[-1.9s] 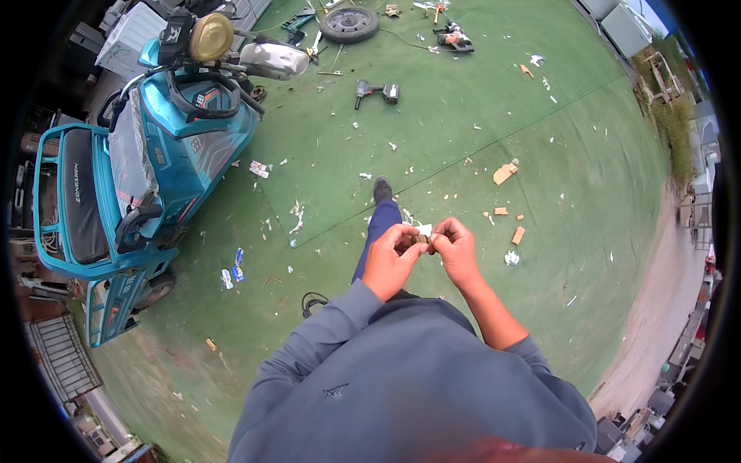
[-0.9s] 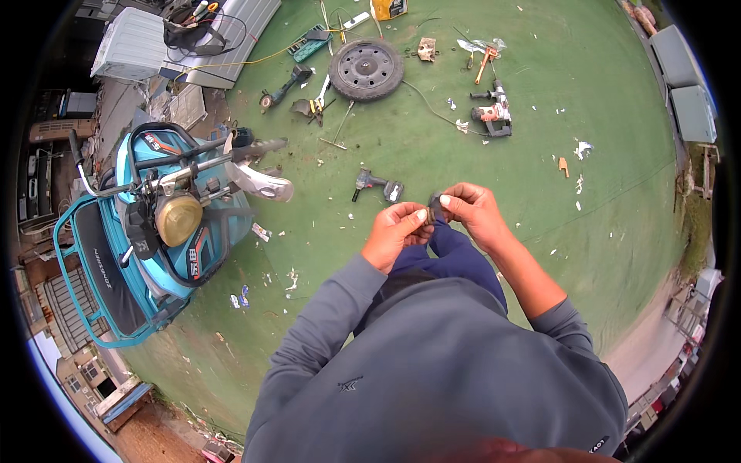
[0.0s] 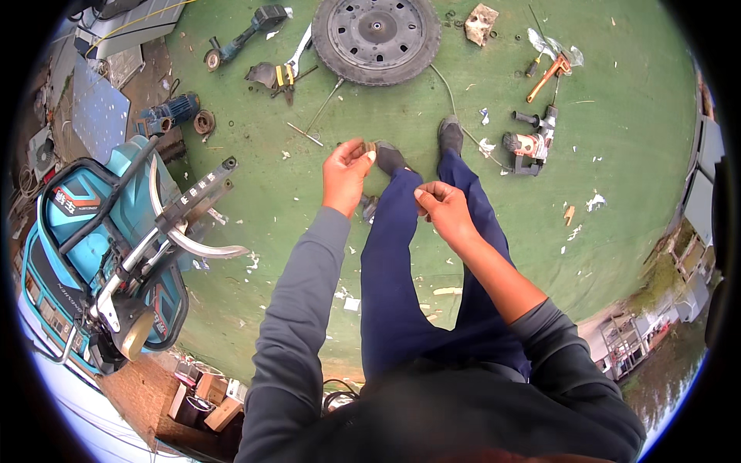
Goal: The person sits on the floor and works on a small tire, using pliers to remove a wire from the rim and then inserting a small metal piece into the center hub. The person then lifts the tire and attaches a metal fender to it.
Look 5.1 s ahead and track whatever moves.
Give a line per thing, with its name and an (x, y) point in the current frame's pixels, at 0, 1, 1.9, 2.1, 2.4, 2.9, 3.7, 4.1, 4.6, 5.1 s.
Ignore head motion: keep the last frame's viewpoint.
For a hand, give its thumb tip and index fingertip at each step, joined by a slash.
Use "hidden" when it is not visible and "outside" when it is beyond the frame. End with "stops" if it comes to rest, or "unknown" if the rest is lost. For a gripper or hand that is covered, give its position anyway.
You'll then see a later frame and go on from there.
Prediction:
brown flanged axle spacer: (369, 148) (375, 26) (378, 26) (376, 27) (375, 27) (377, 28) (357, 36) (345, 66) (352, 71) (353, 73)
left hand: (372, 154)/(367, 142) (378, 31)/(372, 21) (375, 30)/(378, 20) (375, 31)/(373, 22) (377, 32)/(372, 22) (375, 32)/(372, 27) (357, 41)/(354, 31) (349, 71)/(342, 61) (357, 75)/(350, 66) (356, 79)/(351, 70)
right hand: (416, 192)/(414, 198) (372, 125)/(374, 116) (377, 133)/(368, 127) (374, 134)/(363, 127) (377, 134)/(368, 128) (374, 129)/(365, 124) (374, 65)/(376, 60) (360, 71)/(353, 61) (359, 73)/(353, 69) (356, 72)/(355, 74)

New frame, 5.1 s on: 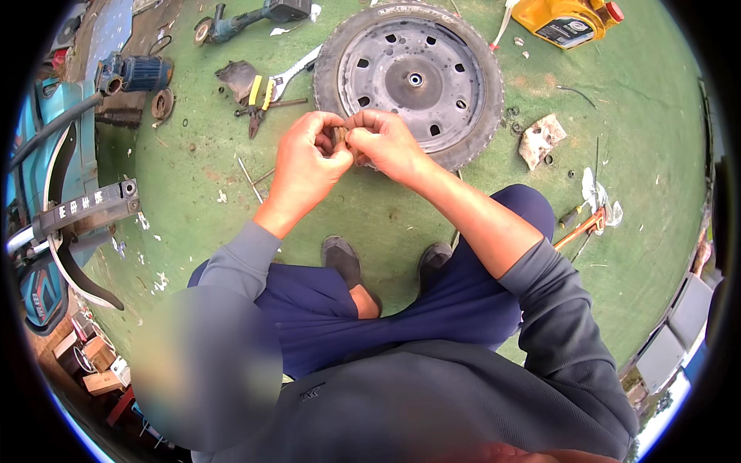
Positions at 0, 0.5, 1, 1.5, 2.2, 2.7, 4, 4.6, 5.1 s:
brown flanged axle spacer: (340, 135) (337, 128) (337, 128) (237, 216) (190, 305) (197, 317) (209, 132) (225, 216) (225, 277)
small wheel with tire and gray rim: (411, 84) (411, 84) (411, 84) (411, 84) (411, 84) (411, 84) (405, 85) (351, 97) (334, 101)
orange-handled scissors: hidden hidden hidden hidden hidden hidden (470, 24) (470, 24) (441, 41)
left hand: (341, 147)/(340, 128) (340, 135)/(341, 119) (327, 127)/(337, 120) (236, 224)/(233, 203) (189, 315)/(182, 294) (194, 325)/(187, 306) (194, 145)/(201, 116) (215, 224)/(218, 196) (216, 283)/(215, 262)
right hand: (346, 135)/(344, 137) (356, 130)/(345, 130) (349, 141)/(346, 128) (291, 175)/(293, 166) (299, 164)/(306, 155) (288, 212)/(297, 203) (487, 112)/(487, 113) (432, 87)/(457, 97) (458, 52)/(446, 29)

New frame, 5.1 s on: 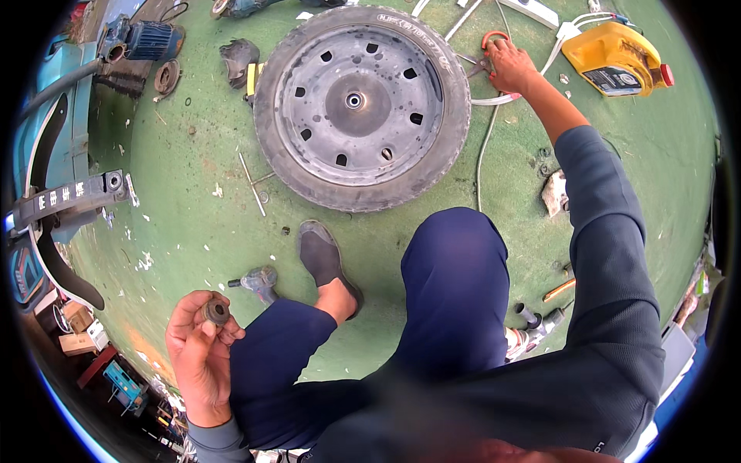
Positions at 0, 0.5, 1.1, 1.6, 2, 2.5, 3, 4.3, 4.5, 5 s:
brown flanged axle spacer: (215, 311) (229, 299) (321, 275) (335, 281) (276, 255) (293, 274) (300, 265) (317, 233) stops
orange-handled scissors: (487, 63) (487, 74) (529, 37) (317, 208) (312, 215) (316, 254) (324, 227) (381, 233) stops
left hand: (206, 320)/(205, 291) (217, 315)/(215, 284) (311, 293)/(309, 262) (324, 299)/(324, 271) (267, 272)/(269, 244) (283, 289)/(282, 263) (290, 282)/(291, 255) (203, 151)/(198, 151) (203, 132)/(197, 132) (202, 135)/(197, 132)
right hand: (497, 74)/(490, 47) (506, 77)/(500, 62) (516, 39)/(528, 44) (320, 206)/(326, 203) (317, 214)/(323, 209) (318, 250)/(337, 232) (332, 232)/(350, 215) (383, 275)/(387, 250) (379, 289)/(384, 262) (369, 278)/(372, 249)

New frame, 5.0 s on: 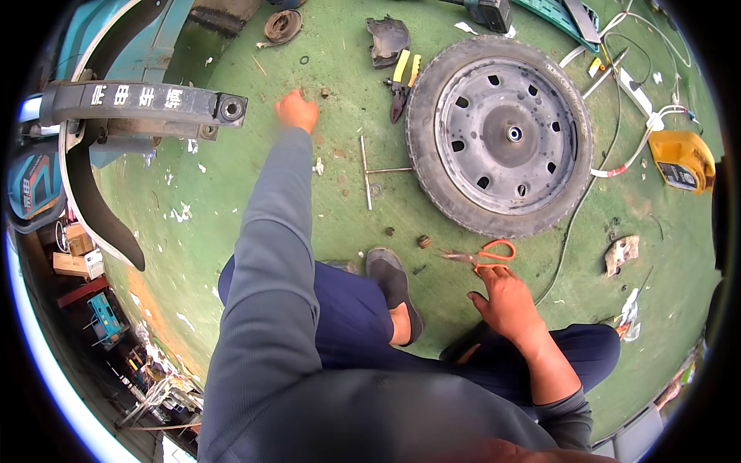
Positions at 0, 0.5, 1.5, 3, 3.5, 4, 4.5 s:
small dark metal sleeve: (324, 91) (346, 79) (542, 145) (513, 133) stops
left hand: (305, 100)/(298, 95) (352, 81)/(342, 80) (499, 132)/(502, 122) (355, 140)/(346, 135) (365, 158)/(358, 145) (372, 216)/(365, 207) (424, 229)/(404, 233)
right hand: (474, 298)/(483, 272) (475, 300)/(485, 275) (483, 304)/(485, 282) (487, 288)/(494, 267) (482, 286)/(491, 268) (463, 308)/(466, 291) (472, 294)/(477, 277)

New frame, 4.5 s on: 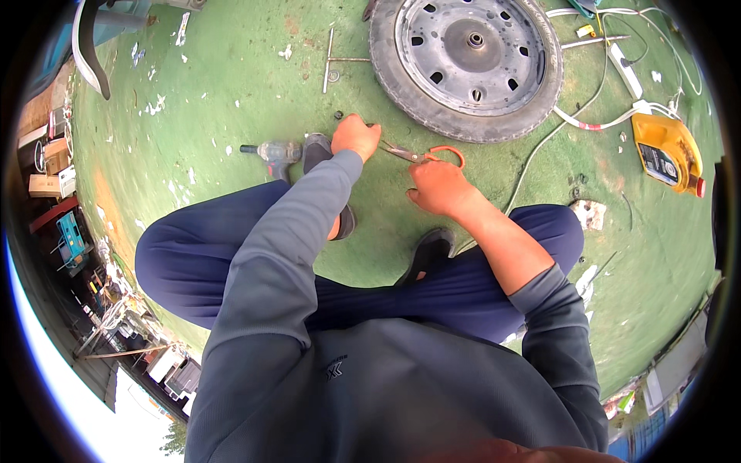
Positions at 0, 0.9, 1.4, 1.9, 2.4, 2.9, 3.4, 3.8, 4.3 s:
brown flanged axle spacer: (370, 126) (365, 125) (439, 80) (457, 68) (453, 77) (441, 76) (441, 77) (438, 84) (441, 89)
orange-handled scissors: (426, 157) (410, 166) (458, 122) (477, 120) (464, 118) (452, 122) (453, 117) (448, 125) (451, 133)
left hand: (378, 125)/(359, 127) (366, 138)/(369, 115) (430, 91)/(431, 76) (440, 77)/(449, 63) (434, 87)/(444, 70) (433, 88)/(436, 73) (434, 88)/(441, 74) (427, 96)/(439, 83) (427, 96)/(436, 88)
right hand: (413, 195)/(422, 180) (414, 179)/(428, 176) (444, 135)/(454, 137) (464, 135)/(482, 120) (446, 136)/(469, 113) (436, 140)/(449, 132) (441, 140)/(455, 121) (437, 145)/(455, 125) (432, 148)/(451, 145)

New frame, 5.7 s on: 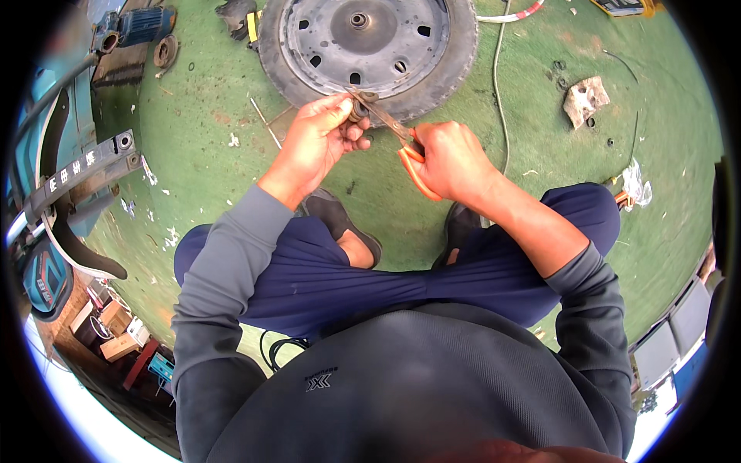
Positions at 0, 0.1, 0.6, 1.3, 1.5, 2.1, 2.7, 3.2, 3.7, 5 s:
brown flanged axle spacer: (358, 109) (357, 109) (356, 113) (376, 133) (363, 115) (315, 55) (334, 46) (341, 24) (355, 20) (362, 18)
orange-handled scissors: (404, 139) (405, 139) (408, 143) (416, 160) (424, 162) (434, 152) stops
small dark metal sleeve: (358, 20) (358, 20) (358, 20) (358, 20) (358, 20) (362, 18) (391, 19) (419, 3) outside outside
left hand: (347, 101)/(369, 100) (345, 100)/(370, 101) (347, 106)/(375, 112) (378, 133)/(375, 124) (356, 78)/(355, 76) (305, 58)/(314, 55) (337, 42)/(337, 41) (344, 25)/(344, 22) (351, 18)/(349, 14) (359, 20)/(350, 20)
right hand: (404, 152)/(426, 152) (405, 153)/(427, 155) (409, 152)/(429, 154) (421, 170)/(440, 163) (436, 169)/(444, 164) (366, 28)/(370, 16) (397, 28)/(399, 20) (422, 9)/(422, 1) (435, 6)/outside (426, 1)/outside

